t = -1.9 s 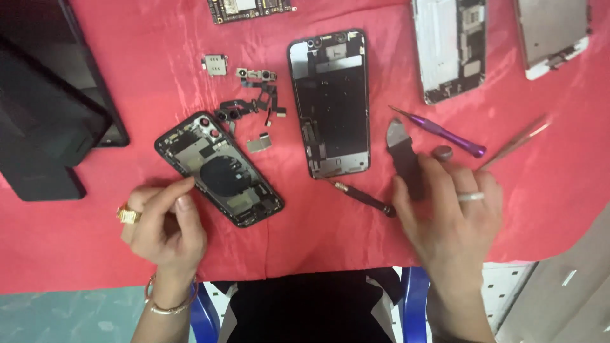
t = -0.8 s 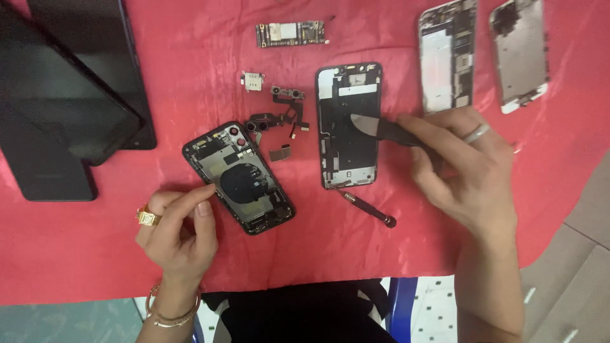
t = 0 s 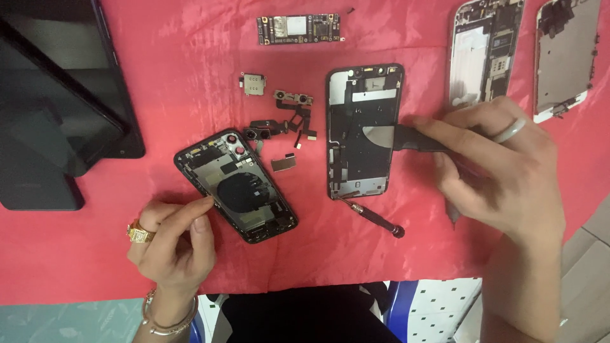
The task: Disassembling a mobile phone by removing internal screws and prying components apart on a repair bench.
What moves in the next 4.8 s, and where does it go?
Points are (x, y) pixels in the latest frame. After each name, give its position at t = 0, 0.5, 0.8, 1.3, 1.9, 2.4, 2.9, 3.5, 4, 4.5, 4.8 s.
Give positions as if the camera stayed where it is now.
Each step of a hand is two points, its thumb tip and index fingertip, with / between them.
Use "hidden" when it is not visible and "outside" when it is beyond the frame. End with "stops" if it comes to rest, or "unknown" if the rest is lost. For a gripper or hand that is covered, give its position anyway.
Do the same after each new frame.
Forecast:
black-handled pry knife: (419, 141) (418, 140) (417, 142) (420, 141) (430, 156) (420, 169) (418, 155) (424, 150) (420, 150) (418, 143) (416, 142)
right hand: (449, 143)/(420, 122) (443, 144)/(423, 122) (446, 143)/(416, 121) (452, 143)/(425, 122) (459, 159)/(439, 144) (438, 172)/(425, 152) (439, 149)/(422, 139) (435, 155)/(430, 136) (434, 152)/(429, 136) (448, 136)/(421, 128) (455, 130)/(420, 128)

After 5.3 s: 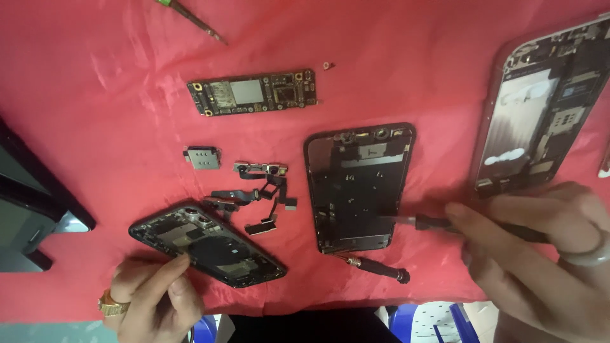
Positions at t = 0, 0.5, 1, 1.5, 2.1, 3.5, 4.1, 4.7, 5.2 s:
black-handled pry knife: (448, 226) (440, 239) (433, 231) (434, 236) stops
right hand: (474, 223)/(456, 205) (439, 262)/(455, 201) (436, 249)/(454, 193) (438, 254)/(456, 199) (436, 249)/(449, 204) (449, 248)/(443, 211) (431, 250)/(447, 202) (431, 250)/(444, 203) (434, 253)/(452, 204)

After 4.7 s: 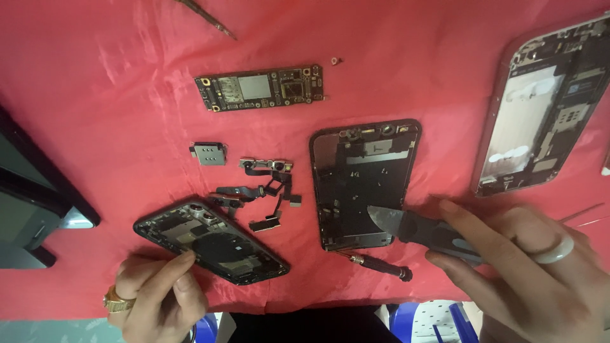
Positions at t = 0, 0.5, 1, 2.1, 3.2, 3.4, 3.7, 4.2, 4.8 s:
black-handled pry knife: (433, 233) (435, 234) (435, 235) (435, 232) (460, 250) (459, 257) (460, 270) (431, 303) (437, 299)
left hand: (181, 265)/(187, 255) (178, 263)/(188, 255) (181, 261)/(188, 257) (181, 261)/(186, 256) (182, 269)/(185, 255) (176, 281)/(180, 262) (156, 311)/(168, 291) outside outside
right hand: (436, 247)/(449, 201) (439, 250)/(457, 202) (492, 259)/(448, 243) (434, 244)/(451, 199) (462, 262)/(483, 220) (455, 268)/(484, 239) (449, 272)/(487, 261) (416, 300)/(443, 298) (367, 315)/(379, 308)

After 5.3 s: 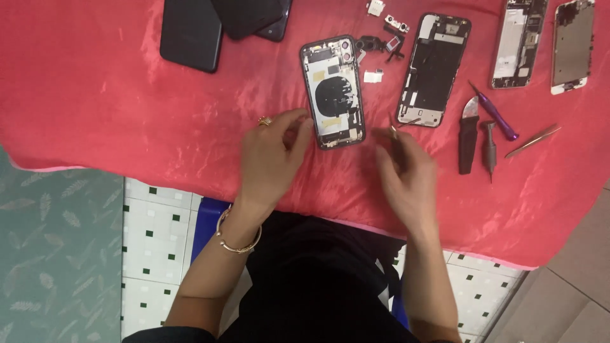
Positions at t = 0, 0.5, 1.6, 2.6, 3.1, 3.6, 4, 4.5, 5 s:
black precision screwdriver: (397, 149) (374, 140) (383, 202) (373, 200) stops
black phone back housing with charging coil: (333, 92) (323, 90) (339, 75) (347, 88) (347, 89) (351, 91) (376, 98) (375, 102) (370, 99)
left hand: (312, 125)/(309, 116) (309, 128)/(297, 100) (277, 129)/(357, 101) (286, 152)/(360, 115) (287, 154)/(361, 119) (289, 156)/(360, 121) (308, 184)/(354, 121) (308, 188)/(347, 128) (307, 177)/(353, 140)
right hand: (372, 148)/(377, 130) (353, 138)/(354, 121) (371, 202)/(377, 185) (364, 204)/(368, 189) (364, 207)/(369, 191) (363, 207)/(366, 192) (367, 206)/(362, 196) (365, 201)/(357, 196) (359, 204)/(361, 201)

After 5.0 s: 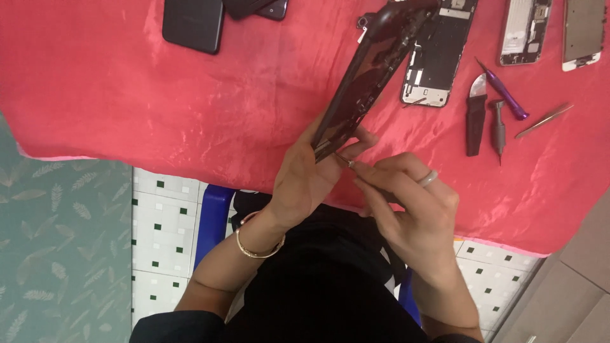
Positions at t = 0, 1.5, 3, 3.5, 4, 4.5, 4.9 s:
black precision screwdriver: (375, 181) (378, 213) (373, 215) (373, 216) (374, 216) (376, 219) (375, 214)
black phone back housing with charging coil: (371, 73) (297, 126) (316, 137) (311, 134) (321, 141) (321, 152) (325, 146)
left hand: (304, 145)/(352, 111) (281, 199)/(354, 102) (294, 223)/(369, 161) (296, 220)/(358, 115) (300, 222)/(373, 167) (302, 239)/(364, 173) (309, 226)/(364, 167)
right hand: (359, 177)/(360, 173) (369, 212)/(372, 203) (364, 214)/(364, 211) (363, 217)/(364, 209) (364, 216)/(364, 208) (366, 220)/(365, 205) (361, 213)/(366, 204)

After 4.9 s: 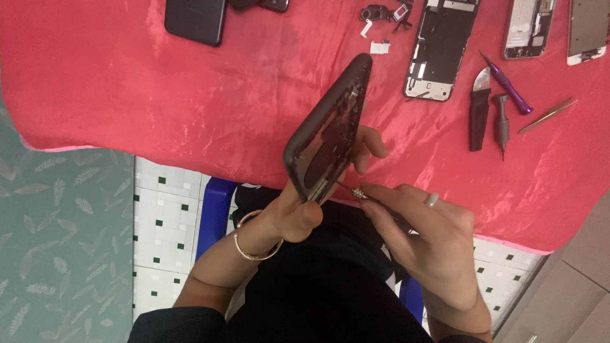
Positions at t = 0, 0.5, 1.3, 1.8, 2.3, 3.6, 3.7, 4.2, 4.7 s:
black precision screwdriver: (378, 204) (377, 190) (375, 190) (380, 193) (376, 190) (378, 178) (378, 177) (380, 175) (381, 172)
black phone back housing with charging coil: (330, 131) (330, 109) (322, 116) (325, 111) (322, 103) (333, 91) (334, 90) (336, 86) (337, 83)
left hand: (313, 211)/(369, 153) (314, 182)/(368, 124) (304, 181)/(360, 112) (306, 172)/(372, 121) (306, 156)/(370, 122) (309, 143)/(372, 110) (311, 141)/(370, 107) (315, 136)/(372, 108) (315, 128)/(374, 108)
right hand: (364, 203)/(369, 194) (359, 188)/(358, 177) (356, 193)/(359, 180) (362, 193)/(359, 172) (361, 191)/(360, 178) (365, 184)/(365, 160) (369, 178)/(363, 161) (370, 177)/(367, 164) (371, 175)/(365, 156)

